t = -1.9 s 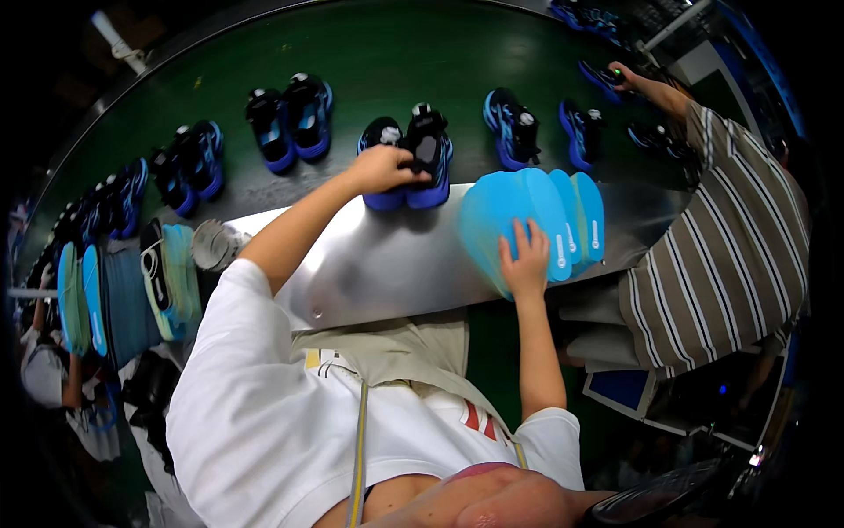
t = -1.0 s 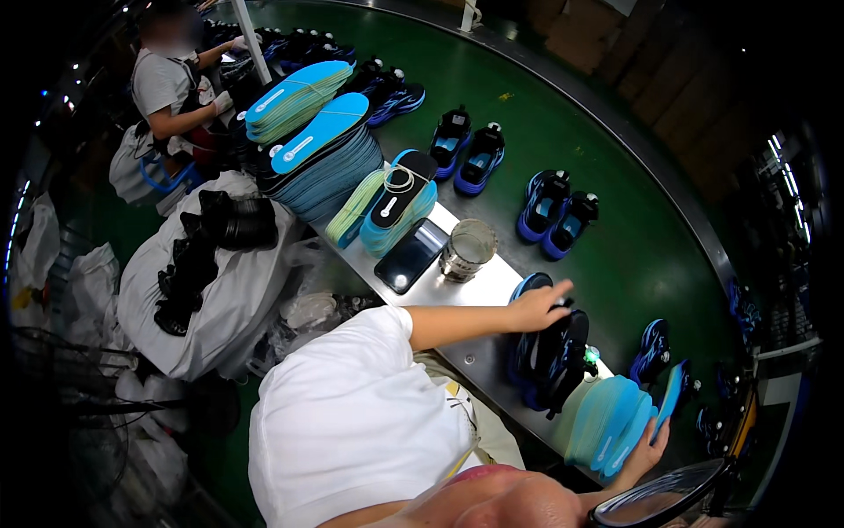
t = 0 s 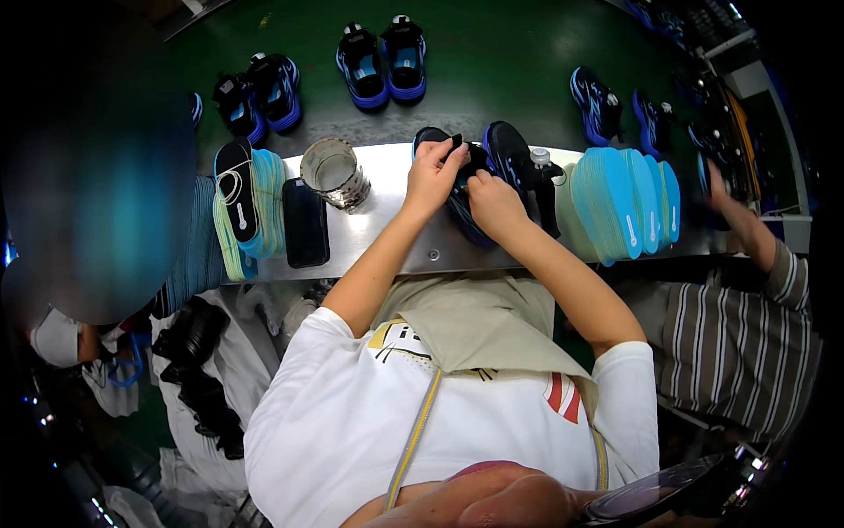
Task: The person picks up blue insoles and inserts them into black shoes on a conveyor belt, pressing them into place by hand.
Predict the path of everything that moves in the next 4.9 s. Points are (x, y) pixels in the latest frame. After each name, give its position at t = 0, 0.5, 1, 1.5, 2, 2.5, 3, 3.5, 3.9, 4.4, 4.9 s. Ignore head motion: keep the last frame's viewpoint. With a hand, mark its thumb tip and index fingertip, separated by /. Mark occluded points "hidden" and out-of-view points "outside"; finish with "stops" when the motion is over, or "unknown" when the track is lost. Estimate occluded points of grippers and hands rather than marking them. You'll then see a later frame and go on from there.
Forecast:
black and blue sneaker: (451, 185) (455, 187) (468, 184) (469, 184) (463, 173) (457, 179) (454, 177) (434, 186) stops
black and blue sneaker: (520, 172) (520, 172) (520, 172) (520, 172) (520, 172) (520, 172) (520, 172) (520, 172) (520, 172) (515, 188) (514, 185)
blue insole: hidden hidden hidden hidden hidden hidden hidden hidden (626, 189) (575, 234) (521, 191)
left hand: (462, 151)/(458, 145) (459, 162)/(453, 148) (476, 157)/(470, 143) (471, 150)/(470, 141) (491, 155)/(481, 139) (487, 162)/(477, 141) (466, 173)/(468, 153) (424, 183)/(419, 184) (451, 157)/(447, 130) (523, 145)/(508, 142) (521, 156)/(509, 155)
right hand: (472, 196)/(476, 192) (489, 215)/(493, 214) (485, 200)/(485, 189) (498, 201)/(501, 194) (465, 191)/(454, 184) (473, 201)/(468, 196) (457, 235)/(463, 195) (606, 198)/(611, 179) (618, 212)/(632, 212) (579, 234)/(574, 231) (522, 213)/(528, 200)

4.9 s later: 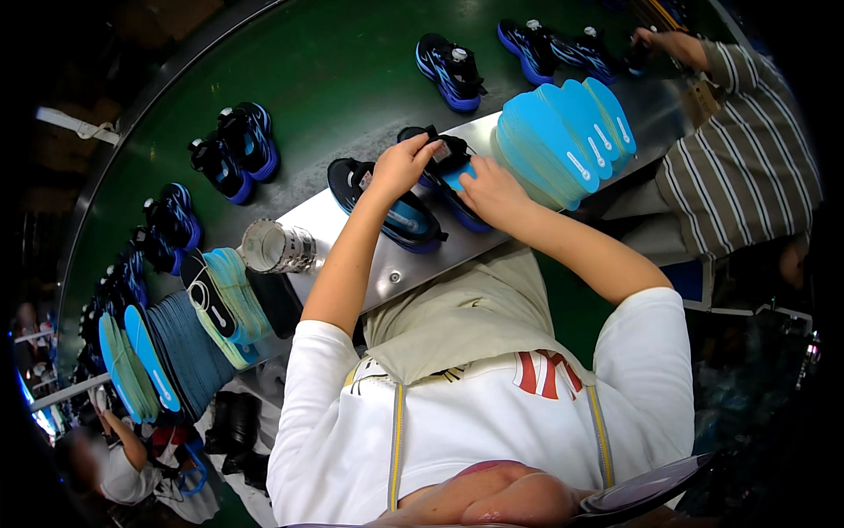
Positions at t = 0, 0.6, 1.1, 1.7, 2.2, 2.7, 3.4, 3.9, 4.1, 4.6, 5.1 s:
black and blue sneaker: (388, 207) (388, 207) (388, 207) (388, 207) (388, 207) (381, 204) (289, 117) stops
black and blue sneaker: (448, 174) (447, 173) (450, 175) (457, 180) (446, 175) (425, 170) (339, 95) stops
black and blue sneaker: (450, 71) (450, 71) (450, 71) (450, 71) (450, 71) (450, 71) (450, 71) (420, 70) (445, 65) (438, 108) (408, 187)
black and blue sneaker: (527, 50) (527, 50) (527, 50) (527, 50) (527, 50) (527, 50) (527, 50) (527, 50) (531, 41) (498, 82) (462, 166)
blue insole: (407, 220) (407, 220) (407, 220) (407, 220) (407, 220) (398, 214) (289, 121) stops
blue insole: (459, 176) hidden hidden (460, 185) hidden hidden (343, 93) stops
left hand: (440, 145)/(431, 148) (442, 147)/(436, 150) (442, 148)/(435, 148) (436, 141)/(424, 124) (438, 160)/(439, 146) (283, 173)/(278, 182) (293, 183)/(289, 181) (460, 102)/(459, 66) (500, 93)/(499, 62) (450, 108)/(442, 112) (463, 221)/(453, 189)
right hand: (466, 197)/(467, 182) (466, 186)/(467, 183) (474, 193)/(474, 187) (485, 209)/(469, 198) (449, 221)/(456, 192) (408, 218)/(434, 198) (477, 73)/(480, 59) (545, 174)/(549, 144) (546, 173)/(551, 144) (548, 166)/(556, 139) (573, 147)/(586, 111)

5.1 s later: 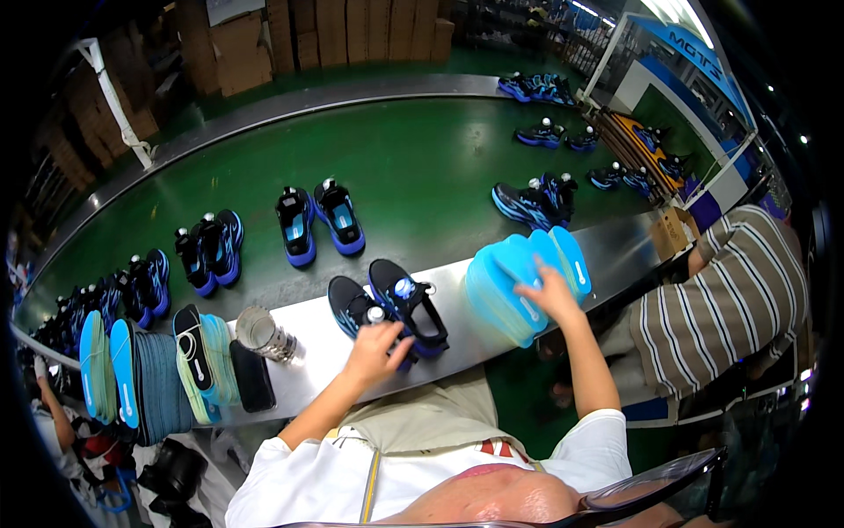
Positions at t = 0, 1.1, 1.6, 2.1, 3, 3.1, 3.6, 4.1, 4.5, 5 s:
blue insole: (525, 271) (361, 328) hidden hidden (378, 325) (382, 324) (378, 334) stops
blue insole: hidden hidden hidden hidden hidden hidden (550, 265) (545, 257) (473, 343) (505, 305)
left hand: (410, 351)/(405, 323) (365, 300)/(355, 290) (364, 300)/(359, 290) (363, 302)/(362, 292) (368, 313)/(366, 295) (367, 308)/(366, 291) (362, 308)/(365, 299) (369, 306)/(368, 295) (373, 306)/(370, 306) (438, 310)/(422, 273)
right hand: (518, 291)/(536, 257) (382, 341)/(391, 325) (385, 334)/(387, 332) (396, 342)/(397, 337) (382, 369)/(382, 334) (380, 369)/(378, 331) (544, 292)/(554, 279) (553, 277)/(572, 269) (482, 371)/(490, 354) (511, 304)/(510, 309)

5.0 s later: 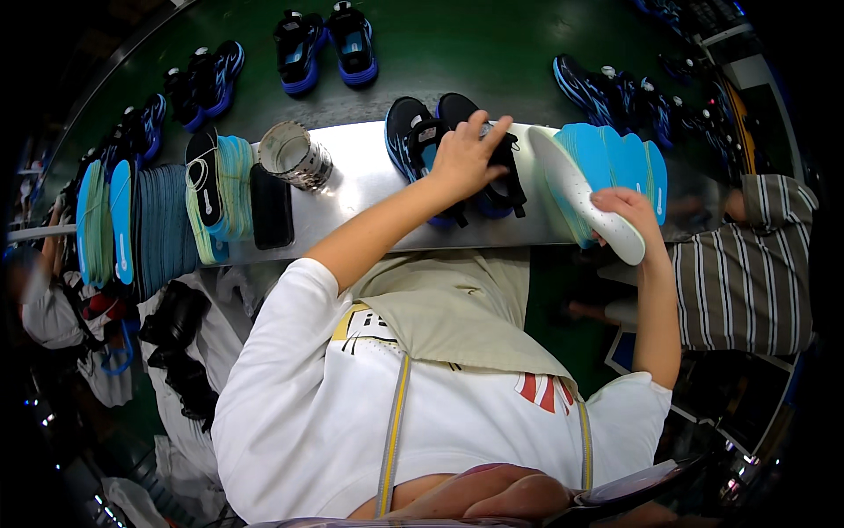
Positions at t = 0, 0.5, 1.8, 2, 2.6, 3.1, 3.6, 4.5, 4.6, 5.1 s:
black and blue sneaker: (419, 156) (419, 156) (419, 156) (419, 156) (429, 163) (405, 92) (369, 55) stops
black and blue sneaker: (480, 156) (485, 163) (485, 167) (480, 165) (479, 158) (454, 92) (415, 60) stops
black and blue sneaker: (587, 88) (587, 88) (587, 88) (587, 88) (587, 88) (587, 88) (587, 88) (593, 85) (586, 81) (559, 78)
black and blue sneaker: (625, 100) (625, 100) (625, 100) (625, 100) (625, 100) (625, 100) (625, 100) (625, 102) (617, 100) (552, 84)
blue insole: (430, 158) (430, 158) (430, 158) (430, 158) (449, 172) (423, 100) (375, 56) stops
blue insole: (584, 194) (487, 165) hidden hidden hidden hidden (394, 68) stops
left hand: (506, 168)/(501, 121) (492, 126)/(477, 128) (484, 126)/(485, 113) (484, 133)/(484, 120) (452, 98)/(449, 97) (300, 133)/(300, 116) (308, 112)/(307, 103) (596, 123)/(594, 91) (589, 118)/(589, 97) (528, 94)/(503, 90)
right hand: (597, 197)/(590, 201) (490, 182)/(497, 179) (493, 189)/(494, 186) (494, 200)/(491, 185) (464, 182)/(485, 177) (448, 88)/(455, 85) (683, 335)/(745, 266) (565, 177)/(588, 161) (564, 177)/(586, 160) (569, 174)/(596, 163)

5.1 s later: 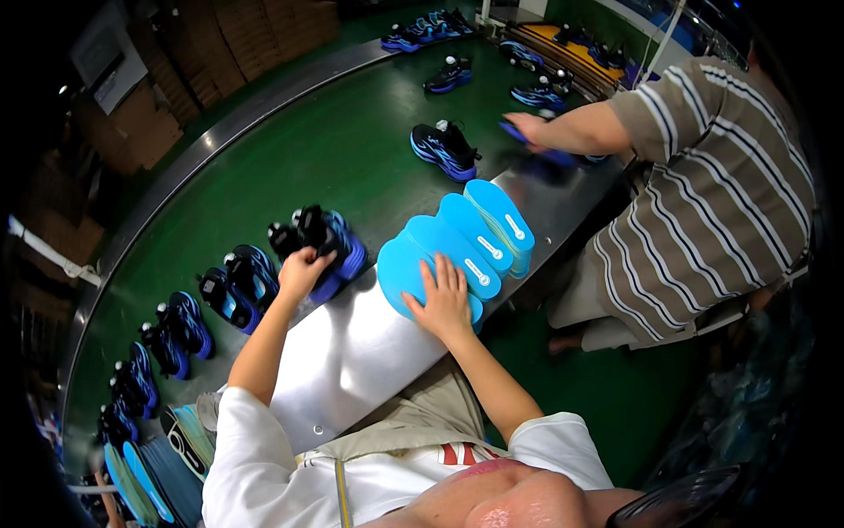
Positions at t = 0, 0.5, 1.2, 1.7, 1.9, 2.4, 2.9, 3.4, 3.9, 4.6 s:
black and blue sneaker: (301, 260) (302, 356) (306, 361) (298, 368) (300, 366) (302, 364) (305, 363) (316, 355) (322, 355) (314, 358)
black and blue sneaker: (331, 242) (334, 333) (307, 341) stops
blue insole: hidden (410, 289) (269, 397) (268, 394) (268, 391) (269, 385) hidden hidden hidden hidden
left hand: (332, 258)/(316, 269) (368, 375)/(352, 357) (290, 332)/(285, 327) (287, 337)/(281, 333) (289, 337)/(283, 333) (288, 340)/(288, 336) (287, 341)/(289, 338) (290, 339)/(292, 334) (324, 334)/(305, 324) (316, 324)/(296, 313)
right hand: (409, 294)/(425, 263) (442, 305)/(455, 278) (344, 369)/(350, 367) (333, 368)/(334, 366) (321, 367)/(324, 362) (333, 369)/(336, 365) (331, 363)/(331, 358) (350, 364)/(353, 358) (348, 357)/(341, 349) (351, 368)/(352, 361)

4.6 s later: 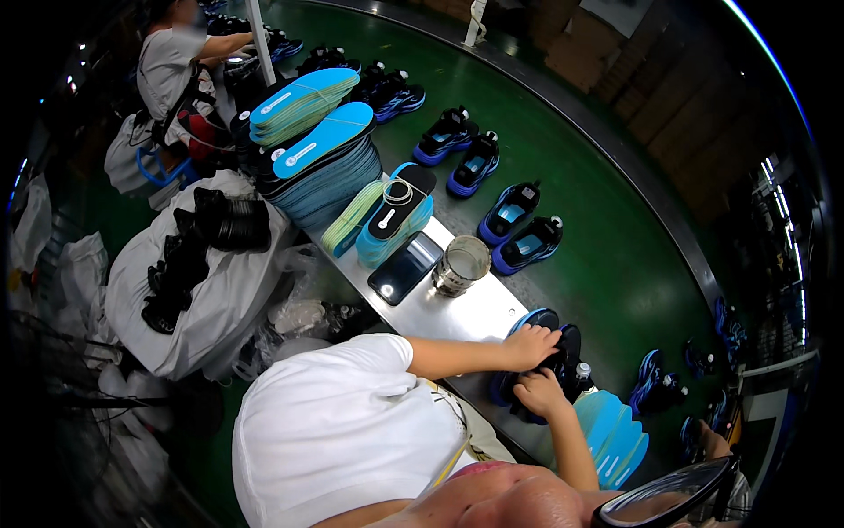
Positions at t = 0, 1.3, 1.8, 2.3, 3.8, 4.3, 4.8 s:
black and blue sneaker: (524, 354) (508, 342) (520, 343) stops
blue insole: hidden (605, 425) (639, 427) (560, 415) hidden hidden hidden
left hand: (554, 352)/(560, 331) (522, 330)/(528, 318) (567, 338)/(575, 322) (576, 345)/(576, 334) (573, 372)/(570, 361) (577, 375)/(589, 360) (566, 372)/(577, 362)
right hand: (517, 388)/(516, 382) (588, 439)/(601, 442) (621, 441)/(624, 441) (562, 412)/(560, 414) (543, 406)/(545, 403) (547, 406)/(548, 404) (531, 407)/(538, 386)

